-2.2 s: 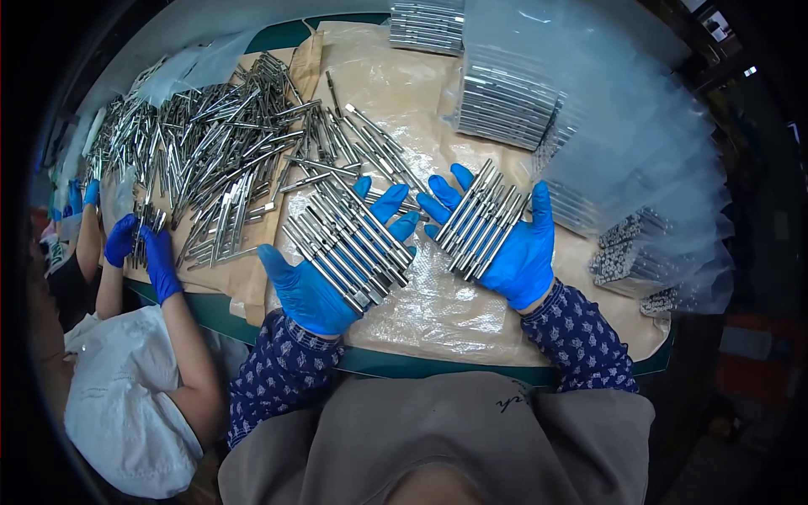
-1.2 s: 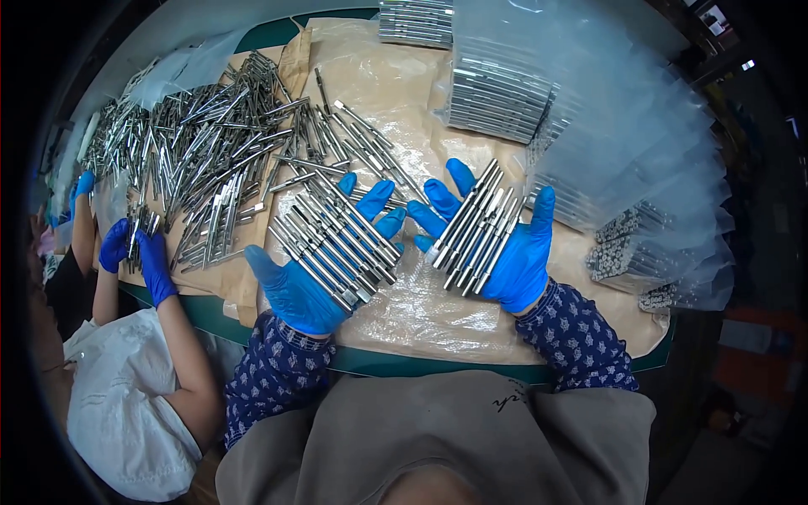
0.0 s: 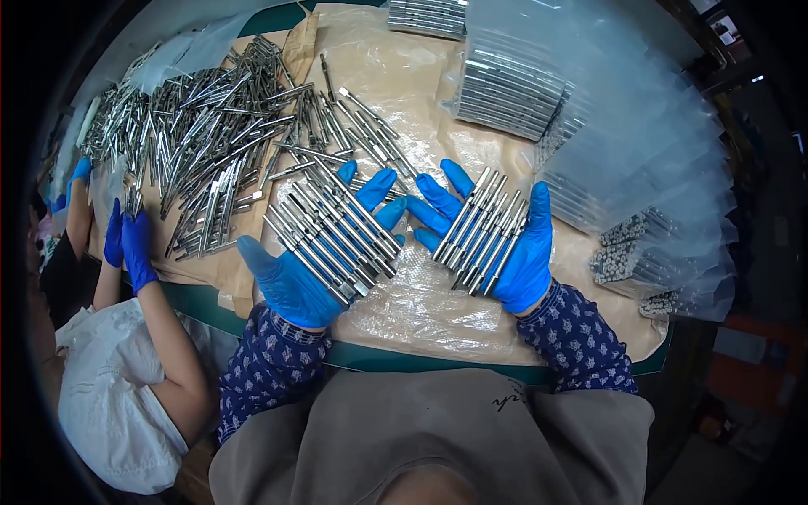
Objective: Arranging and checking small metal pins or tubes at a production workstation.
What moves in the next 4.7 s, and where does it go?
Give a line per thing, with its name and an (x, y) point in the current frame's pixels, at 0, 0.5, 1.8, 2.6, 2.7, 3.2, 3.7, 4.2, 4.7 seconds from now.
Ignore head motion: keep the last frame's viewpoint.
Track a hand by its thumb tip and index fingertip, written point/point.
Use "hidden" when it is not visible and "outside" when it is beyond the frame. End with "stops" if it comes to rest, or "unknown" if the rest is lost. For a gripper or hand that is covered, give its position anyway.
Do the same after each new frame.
bunch of steel pins: (332, 231) (327, 228) (341, 221) (376, 214) (374, 216) (400, 235) (390, 227) (433, 272) (398, 255)
small bunch of steel pins: (482, 231) hidden (482, 228) (414, 232) (415, 235) (471, 195) (516, 204) hidden hidden
left hand: (230, 234)/(352, 167) (240, 218)/(346, 160) (325, 206)/(351, 160) (339, 201)/(386, 167) (339, 201)/(387, 168) (352, 198)/(409, 177) (343, 194)/(396, 170) (392, 232)/(427, 211) (399, 233)/(426, 201)

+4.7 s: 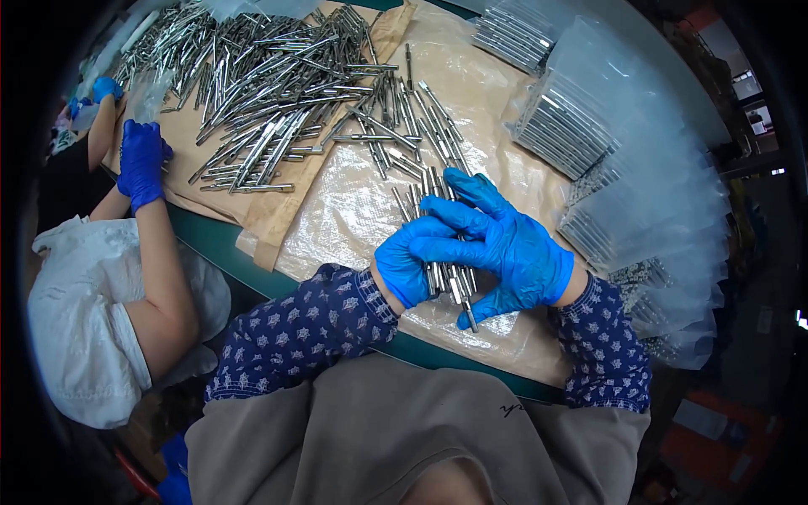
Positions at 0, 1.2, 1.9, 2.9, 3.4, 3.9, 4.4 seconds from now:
bunch of steel pins: (442, 244) (507, 278) (514, 262) (484, 254) (499, 239) (512, 255) (505, 230)
left hand: (447, 224)/(472, 204) (494, 280)/(522, 249) (527, 293)/(565, 222) (508, 258)/(531, 258) (515, 241)/(546, 225) (540, 266)/(566, 252) (533, 227)/(553, 213)
right hand: (464, 305)/(419, 248) (480, 294)/(482, 260) (479, 269)/(485, 221) (459, 270)/(456, 241) (475, 268)/(467, 224) (472, 249)/(487, 209) (469, 227)/(478, 201)

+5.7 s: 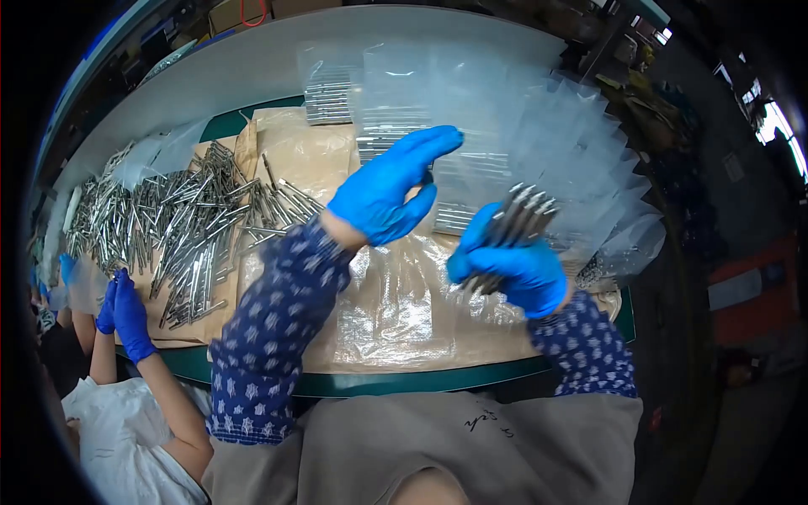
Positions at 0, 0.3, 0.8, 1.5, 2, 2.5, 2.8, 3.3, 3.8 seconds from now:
bunch of steel pins: (510, 237) (550, 98) (490, 160) hidden hidden hidden hidden hidden hidden
bundle of hollow steel pins: hidden hidden hidden hidden (304, 249) (342, 201) (336, 214) (338, 200) (347, 221)
left hand: (428, 189)/(448, 146) (454, 174)/(463, 167) (456, 170)/(463, 164) (283, 168)/(287, 150) (279, 259)/(279, 243) (283, 264)/(281, 249) (289, 272)/(289, 255) (296, 275)/(296, 257) (300, 277)/(301, 263)
right hand: (464, 261)/(458, 245) (510, 110)/(498, 97) (488, 196)/(494, 186) (350, 208)/(343, 194) (320, 265)/(320, 252) (330, 220)/(346, 201) (325, 242)/(346, 210) (323, 222)/(342, 201) (356, 238)/(368, 221)

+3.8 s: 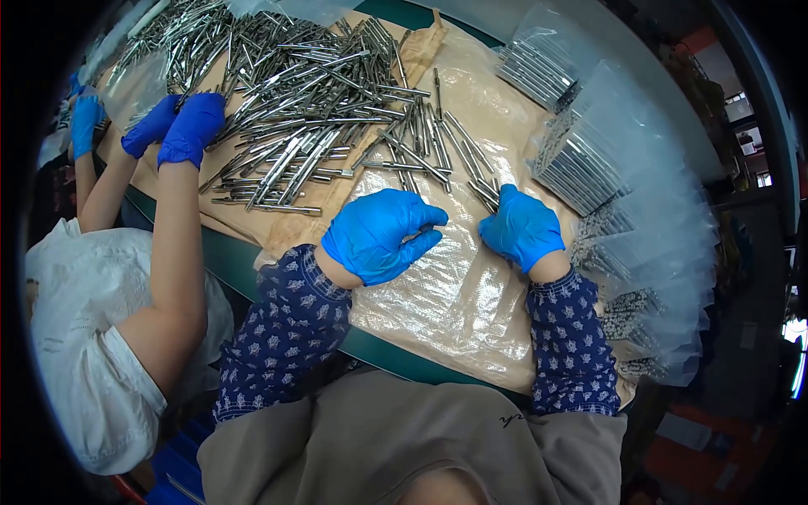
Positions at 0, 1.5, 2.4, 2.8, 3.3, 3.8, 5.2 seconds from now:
bundle of hollow steel pins: (487, 196) (535, 201) (512, 186) (517, 182) (515, 181) (535, 185) (465, 206)
handful of steel pins: hidden (413, 140) (424, 154) (469, 133) (431, 105) (459, 155) hidden
left hand: (437, 238)/(443, 222) (423, 217)/(434, 195) (413, 156)/(434, 142) (472, 139)/(461, 128) (416, 101)/(427, 92) (479, 120)/(477, 135) (504, 217)/(502, 201)
right hand: (491, 220)/(506, 208) (514, 193)/(513, 184) (494, 190)/(489, 177) (498, 183)/(492, 172) (497, 172)/(489, 173) (516, 166)/(506, 180) (541, 196)/(528, 162)

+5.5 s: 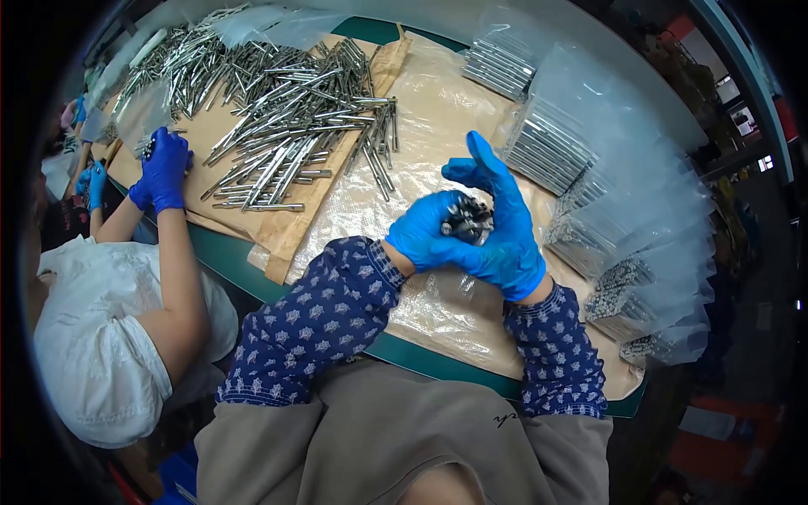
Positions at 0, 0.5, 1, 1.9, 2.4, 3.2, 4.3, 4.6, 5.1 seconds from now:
bundle of hollow steel pins: (467, 220) (421, 188) (428, 204) (466, 233) (460, 208) (465, 230) (442, 241) (452, 241) (452, 243)
few steel pins: hidden hidden hidden hidden hidden hidden (384, 141) (398, 145) (390, 184)
left hand: (477, 233)/(486, 203) (433, 184)/(438, 163) (459, 214)/(457, 187) (497, 255)/(510, 196) (491, 217)/(493, 168) (492, 237)/(509, 215) (459, 259)/(458, 232) (464, 261)/(464, 231) (463, 262)/(464, 238)
right hand: (437, 250)/(464, 148) (418, 231)/(451, 140) (421, 272)/(415, 233) (439, 250)/(439, 208) (433, 223)/(435, 184) (431, 246)/(442, 209) (400, 141)/(386, 136) (408, 154)/(395, 150) (406, 196)/(402, 190)

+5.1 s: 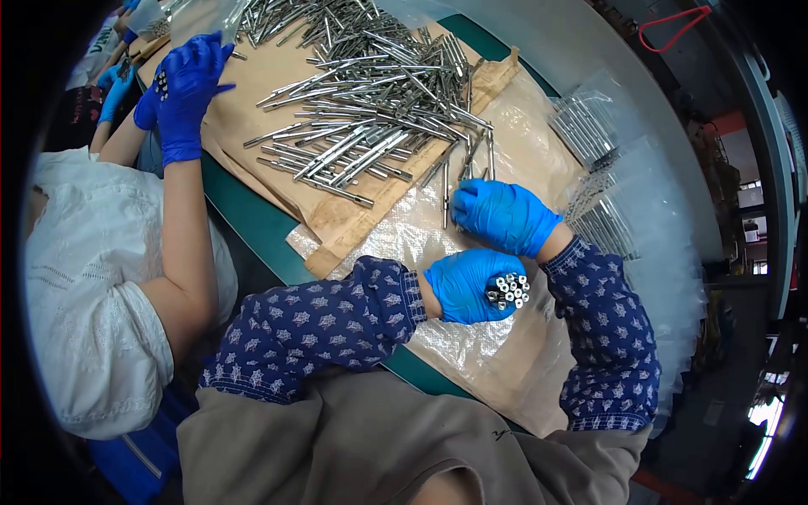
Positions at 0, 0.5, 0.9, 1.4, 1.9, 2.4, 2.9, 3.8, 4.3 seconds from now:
bundle of hollow steel pins: (508, 292) (495, 276) (490, 274) (494, 284) (502, 290) (483, 271) (511, 284) (512, 307) (523, 299)
few steel pins: (454, 205) (522, 195) (526, 281) hidden hidden hidden hidden hidden hidden
left hand: (513, 313)/(519, 290) (506, 302)/(513, 277) (501, 298)/(515, 268) (490, 305)/(507, 280) (501, 311)/(520, 283) (508, 301)/(516, 276) (553, 322)/(566, 244) (535, 315)/(557, 300) (543, 329)/(558, 277)
right hand: (466, 223)/(463, 215) (517, 209)/(512, 191) (515, 289)/(524, 266) (509, 297)/(519, 247) (474, 314)/(514, 245) (475, 334)/(508, 232) (464, 300)/(473, 267) (473, 304)/(488, 273) (481, 319)/(489, 273)

